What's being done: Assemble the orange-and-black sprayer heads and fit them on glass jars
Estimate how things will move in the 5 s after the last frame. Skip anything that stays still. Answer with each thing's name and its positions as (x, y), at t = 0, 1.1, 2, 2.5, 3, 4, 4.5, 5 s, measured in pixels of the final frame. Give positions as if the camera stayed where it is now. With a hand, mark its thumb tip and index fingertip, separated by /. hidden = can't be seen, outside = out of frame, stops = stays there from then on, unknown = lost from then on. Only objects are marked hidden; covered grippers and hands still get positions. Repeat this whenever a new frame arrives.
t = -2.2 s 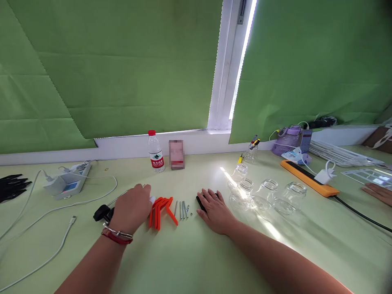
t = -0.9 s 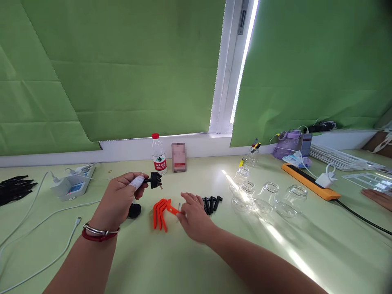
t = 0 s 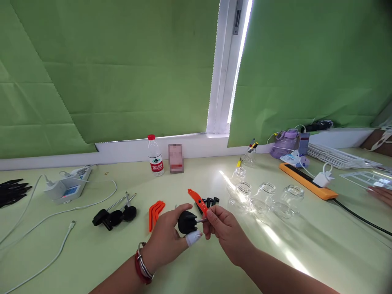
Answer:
black sprayer head with metal tube: (187, 222) (174, 221) (172, 231) (161, 217) (168, 220) (194, 243) (194, 244) (189, 242)
orange trigger lever: (198, 201) (194, 219) (184, 225) (170, 207) (176, 213) (195, 233) (194, 234) (188, 233)
silver metal pin: hidden hidden hidden hidden (182, 242) (193, 226) (194, 229) hidden
left hand: (196, 235)/(193, 206) (183, 222)/(185, 224) (172, 212)/(181, 219) (160, 203)/(165, 209) (166, 206)/(171, 210) (192, 223)/(199, 234) (192, 223)/(198, 235) (190, 222)/(195, 232)
right hand: (208, 210)/(205, 221) (206, 226)/(206, 235) (198, 231)/(198, 242) (194, 236)/(185, 229) (193, 273)/(186, 269) (199, 218)/(198, 220) (197, 222)/(196, 225) (193, 234)/(188, 234)

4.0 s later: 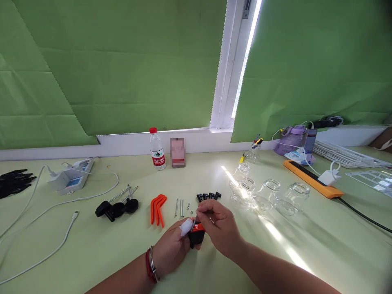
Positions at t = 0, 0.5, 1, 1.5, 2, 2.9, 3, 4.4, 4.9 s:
black sprayer head with metal tube: (196, 237) (195, 238) (191, 237) (196, 243) (192, 244) (175, 218) stops
orange trigger lever: (197, 228) (196, 229) (189, 227) (193, 227) (196, 226) (178, 202) stops
black plastic nozzle tube: (217, 197) (217, 197) (217, 197) (217, 197) (217, 197) (214, 196) (209, 203) (197, 225) (197, 225)
left hand: (194, 218)/(201, 229) (194, 218)/(200, 229) (192, 216)/(197, 226) (197, 228)/(207, 229) (201, 234)/(203, 229) (177, 206)/(180, 209) (176, 205)/(179, 207) (187, 224)/(183, 212) (186, 224)/(184, 212)
right hand: (201, 214)/(200, 215) (199, 217)/(198, 220) (194, 228)/(190, 228) (197, 252)/(190, 244) (198, 233)/(195, 222) (214, 201)/(216, 202) (210, 207)/(210, 205) (199, 227)/(203, 230) (199, 228)/(201, 231)

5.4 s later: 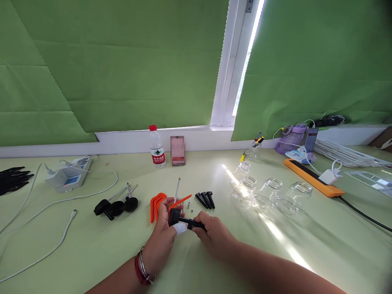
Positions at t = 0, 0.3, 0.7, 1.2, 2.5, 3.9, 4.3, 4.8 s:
black sprayer head with metal tube: (176, 216) (176, 216) (184, 213) (188, 221) (183, 232) (190, 247) stops
orange trigger lever: (179, 202) (179, 202) (179, 210) (180, 207) hidden (171, 257) stops
black plastic nozzle tube: (197, 225) (195, 227) (194, 231) (198, 237) hidden hidden hidden hidden
right hand: (197, 228)/(199, 230) (194, 232)/(196, 233) (188, 237)/(192, 242) (190, 232)/(193, 243) (197, 214)/(191, 209) (192, 238)/(192, 238) (192, 246)/(192, 239) (192, 247)/(192, 240)

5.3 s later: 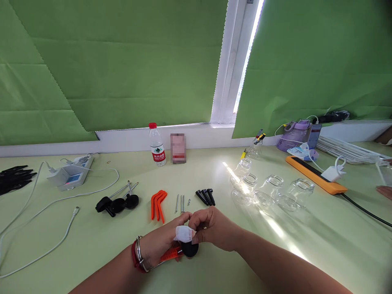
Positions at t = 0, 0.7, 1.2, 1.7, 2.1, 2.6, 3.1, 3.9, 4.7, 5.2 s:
left hand: (196, 237)/(196, 228) (196, 236)/(194, 229) (195, 234)/(198, 227) (195, 232)/(199, 226) (195, 234)/(197, 227) (195, 236)/(197, 228) (194, 229)/(198, 226) (193, 225)/(196, 227) stops

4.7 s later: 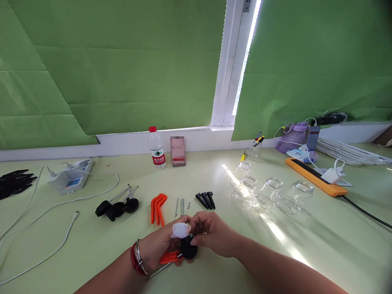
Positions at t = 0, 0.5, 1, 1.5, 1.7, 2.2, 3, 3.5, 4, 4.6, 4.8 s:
black sprayer head with metal tube: (189, 247) (189, 247) (189, 248) (189, 247) (189, 247) (189, 247) (189, 245) (191, 238) (186, 215) (182, 213) (182, 207)
orange trigger lever: (170, 257) (171, 257) (171, 258) (171, 258) (171, 258) (171, 258) (171, 258) (175, 255) (184, 228) (189, 200) (185, 195)
black plastic nozzle tube: hidden hidden hidden hidden hidden hidden hidden (179, 223) (189, 257) (198, 228) (196, 219)
left hand: (192, 229)/(194, 231) (192, 229)/(193, 230) (191, 229)/(193, 231) (191, 227)/(194, 230) (191, 227)/(193, 231) (191, 225)/(195, 228) (188, 223)/(196, 231) (176, 209)/(197, 218) outside/(183, 207) (183, 219)/(186, 204) (182, 215)/(179, 195)
right hand: (191, 246)/(196, 235) (191, 247)/(196, 235) (191, 248)/(195, 235) (191, 248)/(195, 236) (190, 247)/(195, 235) (190, 245)/(192, 234) (190, 243)/(193, 233) (193, 231)/(195, 222) (196, 249)/(187, 263) (196, 234)/(207, 239) (197, 222)/(200, 227)

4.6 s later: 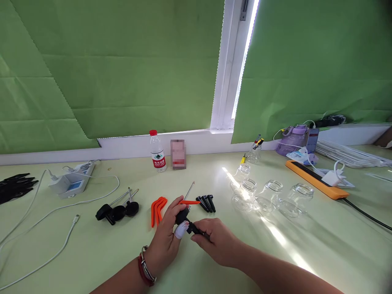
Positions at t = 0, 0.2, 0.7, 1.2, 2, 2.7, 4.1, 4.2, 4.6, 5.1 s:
black sprayer head with metal tube: (182, 216) (182, 210) (202, 179) stops
orange trigger lever: (189, 203) (186, 198) (209, 176) stops
black plastic nozzle tube: (198, 231) (196, 222) (209, 186) (209, 188) (215, 191) stops
black sprayer head with metal tube: (132, 209) (132, 209) (132, 209) hidden hidden (186, 225) (161, 205) (166, 211) (170, 215) (171, 217)
orange trigger lever: (160, 209) (160, 209) (160, 209) (160, 209) (160, 209) (160, 209) (205, 189) (208, 191) (207, 204) (209, 205)
left hand: (183, 222)/(187, 207) (182, 219)/(180, 198) (154, 200)/(154, 192) (137, 203)/(142, 192) (196, 259)/(204, 231) (192, 230)/(195, 220) (171, 206)/(166, 197) (176, 211)/(173, 200) (180, 218)/(179, 205) (184, 224)/(182, 208)
right hand: (196, 238)/(207, 243) (197, 225)/(200, 230) (213, 190)/(214, 193) (213, 191)/(214, 192) unknown

